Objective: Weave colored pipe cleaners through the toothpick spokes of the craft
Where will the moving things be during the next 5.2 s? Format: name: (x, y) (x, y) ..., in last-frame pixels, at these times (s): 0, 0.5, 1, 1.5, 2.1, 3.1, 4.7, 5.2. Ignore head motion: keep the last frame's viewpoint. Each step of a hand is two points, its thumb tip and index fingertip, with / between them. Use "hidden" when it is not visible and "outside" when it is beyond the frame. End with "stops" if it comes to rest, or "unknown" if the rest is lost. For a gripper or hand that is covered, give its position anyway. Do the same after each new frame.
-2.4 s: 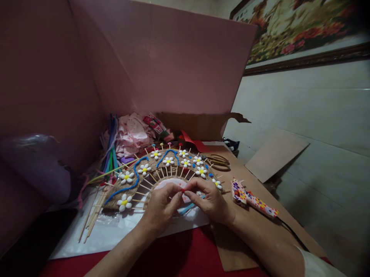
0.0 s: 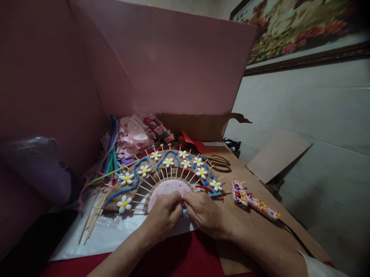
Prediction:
small red pipe cleaner piece: (183, 199) (183, 192) (182, 197) (180, 199) (182, 196) (183, 191) (182, 193) (185, 191)
left hand: (180, 203)/(178, 212) (181, 193)/(183, 201) (180, 200)/(176, 209) (181, 201)/(177, 210) (181, 197)/(178, 207) (184, 191)/(181, 201) (182, 193)/(179, 204) (184, 192)/(186, 189)
right hand: (185, 203)/(184, 209) (186, 194)/(184, 200) (185, 201)/(185, 207) (184, 204)/(185, 209) (184, 199)/(185, 207) (185, 191)/(186, 201) (184, 194)/(183, 202) (184, 190)/(187, 200)

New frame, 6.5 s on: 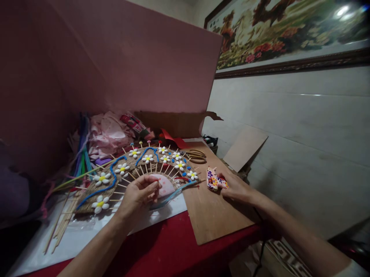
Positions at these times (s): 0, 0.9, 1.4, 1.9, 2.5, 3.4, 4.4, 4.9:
floral patterned glue gun: (220, 182) (198, 191) (191, 191) (191, 191) stops
left hand: (161, 183)/(157, 181) (162, 187)/(162, 187) (163, 187)/(161, 191) stops
right hand: (222, 188)/(216, 179) (194, 199)/(201, 220) (185, 198)/(187, 218) (184, 198)/(187, 218) (184, 199)/(188, 220) (184, 201)/(189, 222) (182, 199)/(181, 212) (182, 198)/(181, 211)

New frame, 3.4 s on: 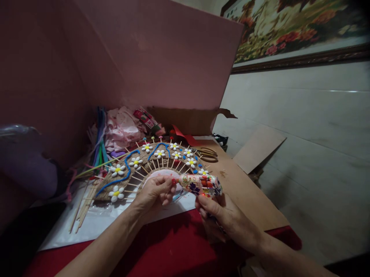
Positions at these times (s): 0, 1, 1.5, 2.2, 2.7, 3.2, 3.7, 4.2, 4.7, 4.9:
small red pipe cleaner piece: (175, 181) (174, 181) (174, 182) (174, 181) (176, 184) (174, 181) (171, 179) (168, 176) (131, 138) (132, 138)
floral patterned glue gun: (208, 189) (206, 188) (206, 188) (203, 188) (219, 167) (253, 154) (236, 187) (237, 190) stops
left hand: (176, 179)/(175, 185) (175, 180)/(174, 185) (176, 180)/(175, 186) (175, 180)/(174, 186) (178, 181)/(176, 188) (175, 178)/(174, 185) (173, 178)/(173, 181) (170, 176)/(169, 179) (133, 138)/(132, 140) (130, 132)/(127, 135)
right hand: (199, 198)/(203, 219) (196, 195)/(195, 208) (197, 194)/(194, 207) (196, 195)/(195, 209) (216, 175)/(202, 183) (241, 160)/(241, 164) (234, 192)/(230, 182) (201, 189)/(197, 183) (153, 195)/(154, 187) (150, 201)/(153, 190)

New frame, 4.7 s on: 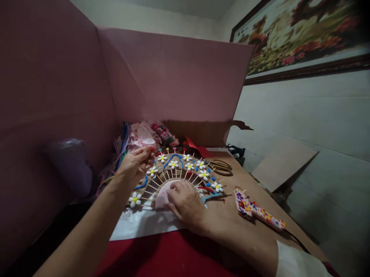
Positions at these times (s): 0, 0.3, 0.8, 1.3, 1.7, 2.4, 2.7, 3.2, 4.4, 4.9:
left hand: (154, 149)/(153, 151) (151, 143)/(148, 146) unknown

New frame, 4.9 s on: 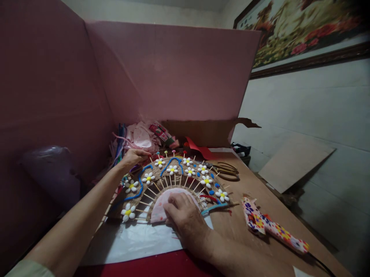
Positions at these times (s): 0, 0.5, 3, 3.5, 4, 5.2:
right hand: (167, 216)/(165, 212) (167, 215)/(166, 212) (168, 215)/(168, 206) (167, 216)/(168, 207) (169, 214)/(166, 206) (182, 197)/(178, 201)

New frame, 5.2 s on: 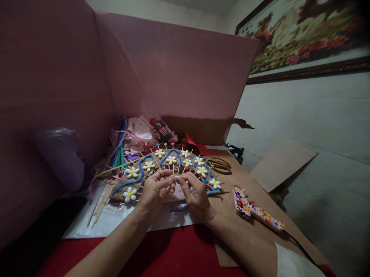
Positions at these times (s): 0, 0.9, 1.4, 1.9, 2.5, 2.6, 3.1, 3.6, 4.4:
left hand: (177, 177)/(170, 172) (179, 178)/(174, 174) (174, 179)/(170, 173) (176, 178)/(171, 172) (180, 184)/(179, 181) (182, 184)/(179, 182) (175, 176)/(173, 175) (185, 184)/(179, 186) (183, 181)/(179, 190)
right hand: (181, 180)/(177, 184) (187, 178)/(185, 184) (182, 178)/(182, 186) (180, 183)/(175, 180) (182, 188)/(178, 190) (183, 186)/(181, 189) (179, 178)/(180, 184) (178, 181)/(181, 186) (178, 183)/(179, 186)

